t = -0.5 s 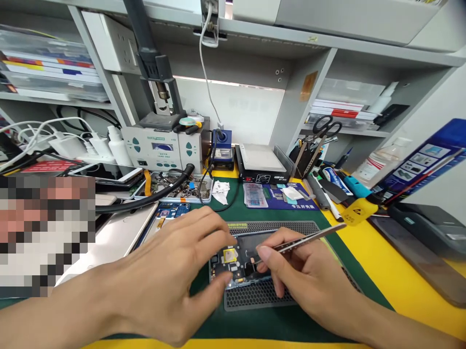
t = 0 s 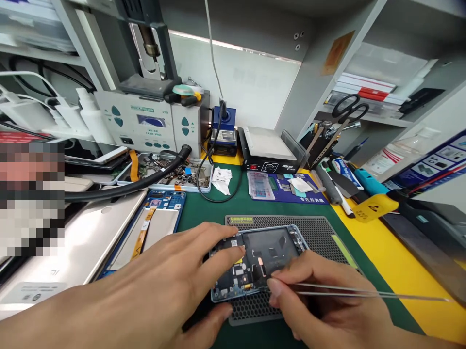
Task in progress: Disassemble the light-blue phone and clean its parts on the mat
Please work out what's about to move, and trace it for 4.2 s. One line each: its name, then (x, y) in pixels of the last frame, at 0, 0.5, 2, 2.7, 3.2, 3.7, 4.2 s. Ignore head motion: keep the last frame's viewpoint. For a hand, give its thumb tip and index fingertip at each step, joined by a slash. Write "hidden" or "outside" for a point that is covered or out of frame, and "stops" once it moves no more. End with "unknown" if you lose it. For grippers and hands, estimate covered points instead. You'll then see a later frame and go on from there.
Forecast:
opened light-blue phone: (258, 262) hidden (250, 262) (250, 263) (251, 263) (259, 261) (273, 255)
long metal tweezers: (353, 292) (348, 290) (341, 287) (340, 285) (339, 285) (402, 249) (359, 249)
right hand: (270, 280)/(277, 298) (269, 279)/(274, 296) (267, 279)/(272, 296) (267, 283)/(271, 298) (264, 280)/(269, 298) (311, 222)/(299, 216) (292, 238)/(286, 227)

